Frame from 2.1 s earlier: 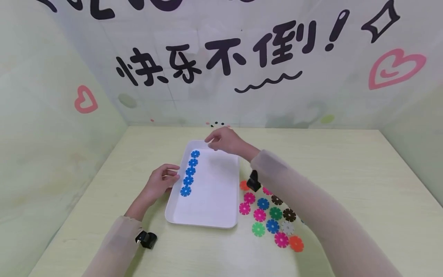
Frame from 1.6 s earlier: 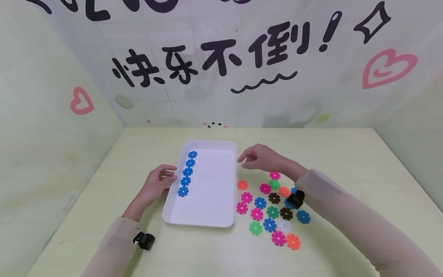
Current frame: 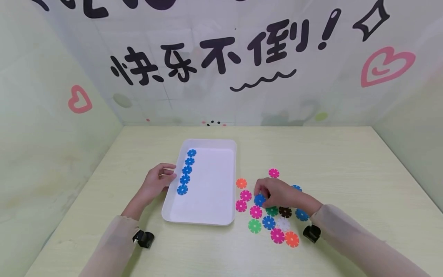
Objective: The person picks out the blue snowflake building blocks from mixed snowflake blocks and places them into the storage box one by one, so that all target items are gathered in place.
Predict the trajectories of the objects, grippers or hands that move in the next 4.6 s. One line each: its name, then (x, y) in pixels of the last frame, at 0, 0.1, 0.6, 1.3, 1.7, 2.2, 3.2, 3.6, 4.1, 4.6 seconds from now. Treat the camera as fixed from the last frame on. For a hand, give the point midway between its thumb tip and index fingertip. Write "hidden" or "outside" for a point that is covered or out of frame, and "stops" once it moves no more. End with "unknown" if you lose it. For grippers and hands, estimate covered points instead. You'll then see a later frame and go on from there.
blue snowflake block: (260, 200) (260, 200) (258, 200) (251, 196) (222, 192) (199, 189) stops
right hand: (260, 203) (260, 203) (258, 205) (249, 198) (219, 191) (196, 187) (197, 186) (206, 180) (243, 190) (277, 194)

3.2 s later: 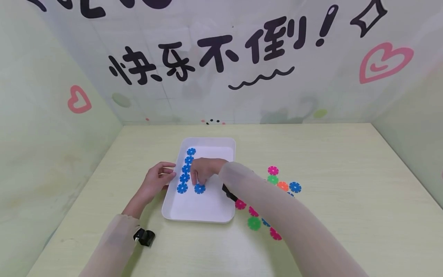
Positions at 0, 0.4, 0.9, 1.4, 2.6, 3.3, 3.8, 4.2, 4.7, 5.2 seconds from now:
blue snowflake block: (296, 187) hidden hidden hidden (295, 186) (297, 185) (282, 183) (248, 181) (205, 169) (199, 171)
right hand: (196, 185) (205, 179) (242, 188) (276, 192) (297, 188) (299, 186) (283, 183) (246, 181) (203, 166) (195, 167)

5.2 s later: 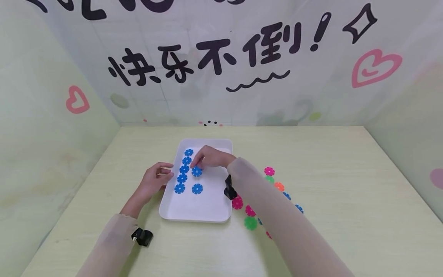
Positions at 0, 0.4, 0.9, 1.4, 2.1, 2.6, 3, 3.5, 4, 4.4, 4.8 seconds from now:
right hand: (193, 167) (197, 172) (196, 173) (195, 162) (229, 170) (264, 187) (285, 197) stops

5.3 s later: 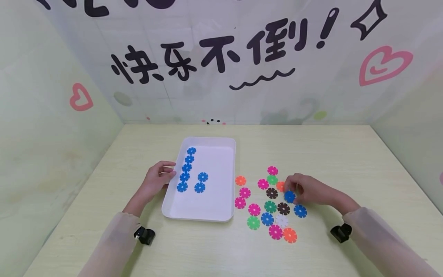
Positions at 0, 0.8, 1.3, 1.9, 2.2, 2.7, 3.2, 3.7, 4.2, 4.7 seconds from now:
blue snowflake block: (289, 197) (290, 195) (270, 191) (219, 175) (202, 162) (198, 161) (205, 165) stops
right hand: (290, 200) (292, 196) (270, 191) (219, 173) (201, 160) (197, 157) (204, 161) (201, 154) (215, 167) (262, 204)

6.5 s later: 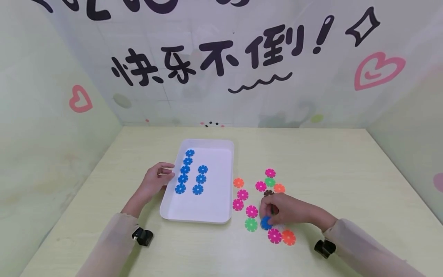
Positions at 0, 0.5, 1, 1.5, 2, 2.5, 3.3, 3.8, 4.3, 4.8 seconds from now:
blue snowflake block: (267, 223) (245, 199) (208, 163) (196, 157) (204, 159) stops
right hand: (267, 224) (244, 198) (207, 160) (197, 152) (205, 155) (206, 156) (206, 150) (255, 178) (293, 209) (298, 215)

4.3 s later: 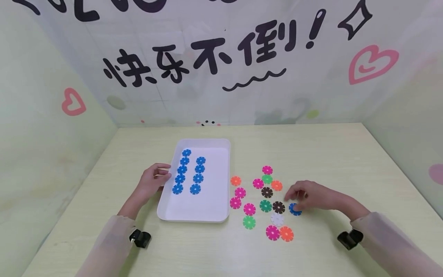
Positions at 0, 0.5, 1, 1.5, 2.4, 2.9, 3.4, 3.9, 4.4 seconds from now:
blue snowflake block: (295, 209) (295, 208) (296, 209) (296, 204) (248, 183) (210, 158) (198, 141) (200, 147) hidden
right hand: (290, 205) (295, 211) (295, 212) (296, 209) (248, 182) (209, 155) (198, 137) (203, 144) unknown

